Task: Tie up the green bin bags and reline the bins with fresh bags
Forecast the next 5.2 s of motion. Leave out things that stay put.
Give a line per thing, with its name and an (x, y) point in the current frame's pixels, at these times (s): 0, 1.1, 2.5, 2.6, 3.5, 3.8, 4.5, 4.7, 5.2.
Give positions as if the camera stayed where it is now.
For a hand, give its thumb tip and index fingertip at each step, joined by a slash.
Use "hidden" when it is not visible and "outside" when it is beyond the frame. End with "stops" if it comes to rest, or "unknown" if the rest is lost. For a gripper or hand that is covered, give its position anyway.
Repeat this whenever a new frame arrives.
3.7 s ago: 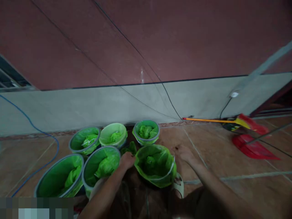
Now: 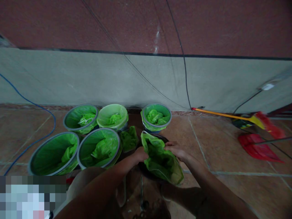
green bin bag with white drawstring: (161, 158) (159, 162) (160, 156) (160, 153) (161, 152) (159, 153) stops
left hand: (150, 158)/(151, 156) (141, 147)/(140, 142) (150, 166)/(154, 164) (148, 161)/(152, 161) (150, 164)/(154, 161) (153, 158)/(157, 155) (153, 151)/(152, 155) (152, 151)/(151, 155) (154, 153)/(155, 154)
right hand: (165, 149)/(164, 148) (170, 148)/(172, 153) (168, 146)/(167, 143) (161, 158)/(160, 161) (150, 168)/(151, 170) (157, 160)/(160, 164) (156, 155)/(158, 157) (154, 155)/(158, 158) (155, 153)/(156, 156)

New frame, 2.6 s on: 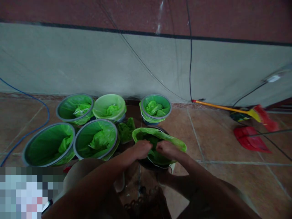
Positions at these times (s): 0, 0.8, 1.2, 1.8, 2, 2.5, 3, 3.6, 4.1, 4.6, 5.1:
green bin bag with white drawstring: (158, 145) (159, 144) (157, 144) (157, 145) (156, 145) (157, 146) (157, 146) (157, 146) (154, 144) (152, 145) (154, 143)
left hand: (146, 152)/(149, 152) (148, 155)/(152, 152) (151, 149)/(155, 146) (151, 143)/(150, 147) (150, 143)/(149, 146) (152, 145)/(153, 146) (150, 147)/(153, 148) (154, 142)/(155, 143) (153, 129)/(154, 130) (158, 111)/(157, 112) (159, 127)/(161, 127)
right hand: (159, 150)/(158, 152) (148, 159)/(148, 160) (155, 151)/(158, 155) (154, 147)/(156, 148) (152, 147)/(156, 150) (153, 145)/(154, 147) (162, 136)/(159, 133) (161, 138)/(162, 140) (168, 122)/(167, 124) (165, 114)/(163, 120) (162, 117)/(161, 121)

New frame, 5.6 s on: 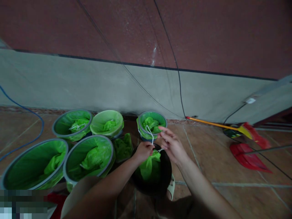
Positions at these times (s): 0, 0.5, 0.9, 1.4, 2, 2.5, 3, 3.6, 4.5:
left hand: (154, 146)/(155, 151) (158, 152)/(160, 158) (152, 150)/(155, 151) (156, 150)/(159, 148) (148, 147)/(148, 149) (152, 137)/(149, 145) (156, 147)/(156, 151) (153, 146)/(153, 147) (147, 141)/(148, 146)
right hand: (161, 134)/(159, 128) (160, 132)/(157, 129) (159, 156)/(158, 161) (153, 151)/(152, 150) (164, 143)/(162, 145) (156, 140)/(157, 144) (162, 132)/(157, 141) (152, 149)/(152, 150) (147, 149)/(148, 144)

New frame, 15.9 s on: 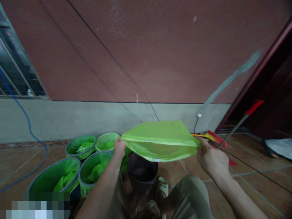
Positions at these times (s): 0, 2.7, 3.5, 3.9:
fresh green bin bag: (161, 141) (134, 191) (137, 189) (139, 183)
right hand: (202, 147)/(200, 138) outside outside (125, 209)/(116, 198)

